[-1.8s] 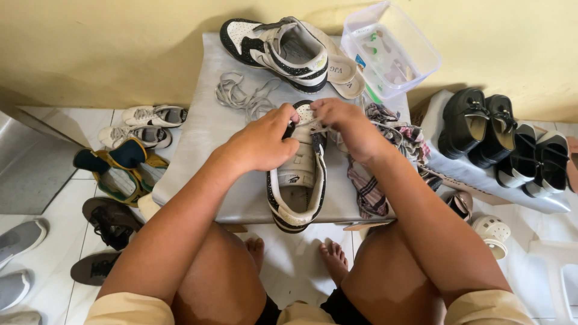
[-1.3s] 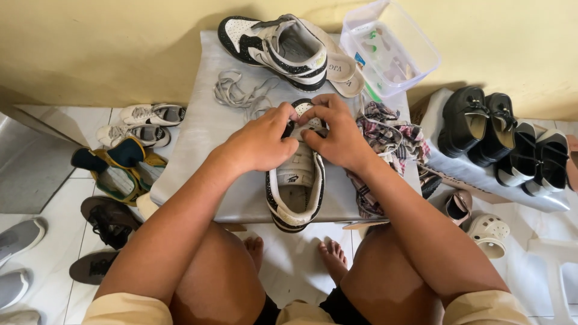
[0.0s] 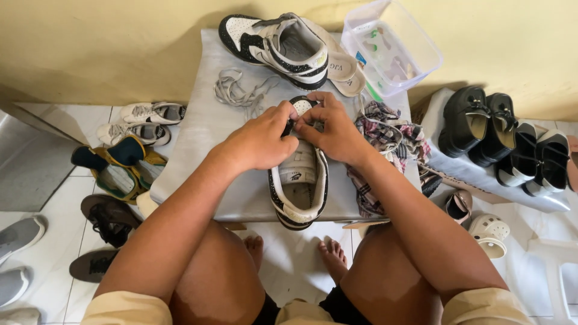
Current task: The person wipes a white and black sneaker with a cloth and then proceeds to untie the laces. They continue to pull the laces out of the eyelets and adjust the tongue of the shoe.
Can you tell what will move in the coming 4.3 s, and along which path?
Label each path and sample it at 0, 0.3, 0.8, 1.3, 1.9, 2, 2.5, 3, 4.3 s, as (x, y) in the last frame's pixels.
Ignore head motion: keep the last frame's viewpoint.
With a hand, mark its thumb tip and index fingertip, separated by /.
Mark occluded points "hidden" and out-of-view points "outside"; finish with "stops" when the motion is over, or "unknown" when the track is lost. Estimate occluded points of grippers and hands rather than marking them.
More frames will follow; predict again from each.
gray-white shoelace: (309, 125) (327, 122) (309, 121) (321, 124) (312, 120) (311, 121) (324, 125) (313, 120) (312, 122)
left hand: (288, 139)/(292, 117) (289, 138)/(292, 118) (288, 138)/(294, 117) (287, 138)/(293, 117) (288, 137)/(293, 118) (287, 138)/(293, 118) (288, 137)/(293, 116) (281, 145)/(276, 122) (282, 142)/(281, 127)
right hand: (299, 128)/(298, 125) (356, 97)/(352, 101) (296, 129)/(298, 119) (329, 109)/(310, 107) (298, 128)/(298, 122) (299, 127)/(299, 125) (340, 93)/(333, 84) (299, 129)/(299, 121) (308, 125)/(309, 124)

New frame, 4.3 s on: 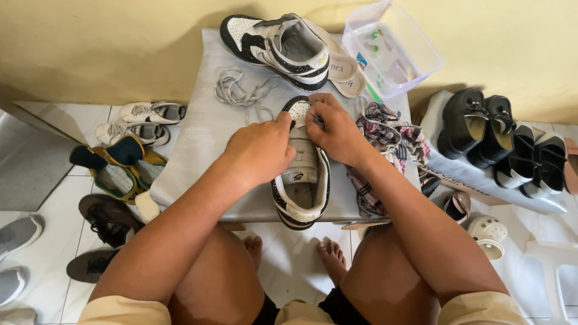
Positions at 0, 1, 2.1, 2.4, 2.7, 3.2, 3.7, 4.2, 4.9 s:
gray-white shoelace: (312, 124) (312, 124) (311, 123) (310, 126) (325, 131) (329, 132) (322, 136) (316, 109) (323, 127)
left hand: (282, 143)/(280, 128) (284, 142)/(280, 131) (284, 138)/(282, 131) (282, 137)/(285, 126) (282, 137)/(285, 124) (296, 145)/(314, 124) (301, 136)/(304, 137) (268, 82)/(276, 81) (295, 114)/(302, 91)
right hand: (308, 127)/(309, 125) (310, 128)/(313, 124) (309, 126)/(316, 124) (309, 129)/(316, 128) (338, 108)/(335, 106) (338, 116)/(333, 109) (329, 143)/(333, 134) (356, 105)/(354, 89) (331, 127)/(329, 127)

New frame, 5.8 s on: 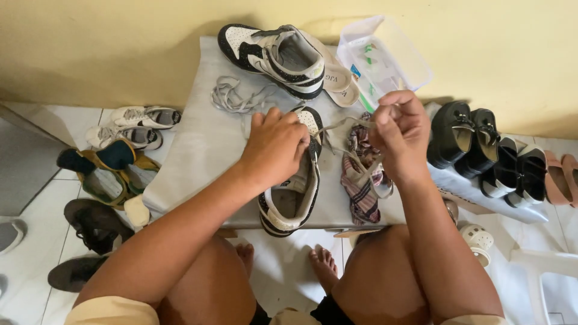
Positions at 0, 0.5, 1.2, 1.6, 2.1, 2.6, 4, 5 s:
gray-white shoelace: (339, 135) (324, 145) (283, 133) (294, 134) (297, 137) (277, 128) (280, 130) (259, 123)
left hand: (303, 144)/(302, 144) (305, 130)/(306, 133) (249, 99)/(255, 99) (306, 142)/(301, 135) (305, 136)/(301, 133) (238, 98)/(243, 101) (257, 91)/(258, 100) (238, 77)/(250, 83)
right hand: (383, 115)/(385, 101) (301, 166)/(311, 147) (303, 174)/(317, 160) (303, 173)/(316, 159) (303, 172)/(316, 158) (305, 172)/(317, 159) (304, 175)/(317, 156) (304, 171)/(312, 156)

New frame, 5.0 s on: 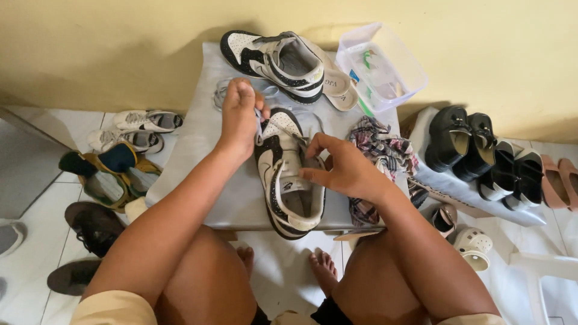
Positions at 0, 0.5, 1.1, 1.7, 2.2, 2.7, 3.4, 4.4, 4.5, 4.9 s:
gray-white shoelace: (260, 128) (285, 136) (304, 134) (258, 139) (284, 126) (290, 134) (306, 139) (295, 138) stops
left hand: (241, 84)/(252, 90) (291, 139)/(287, 135) (293, 132)/(296, 142) (255, 90)/(257, 111) (289, 132)/(292, 117) (286, 129)/(294, 119) (294, 142)/(292, 142) (293, 146)/(292, 141) stops
right hand: (304, 175)/(312, 160) (298, 173)/(304, 149) (300, 184)/(308, 138) (302, 189)/(309, 133) (296, 146)/(296, 135) (301, 150)/(299, 138) (325, 116)/(311, 120) (312, 138)/(305, 140) (310, 141)/(306, 142) (304, 147)/(305, 142)

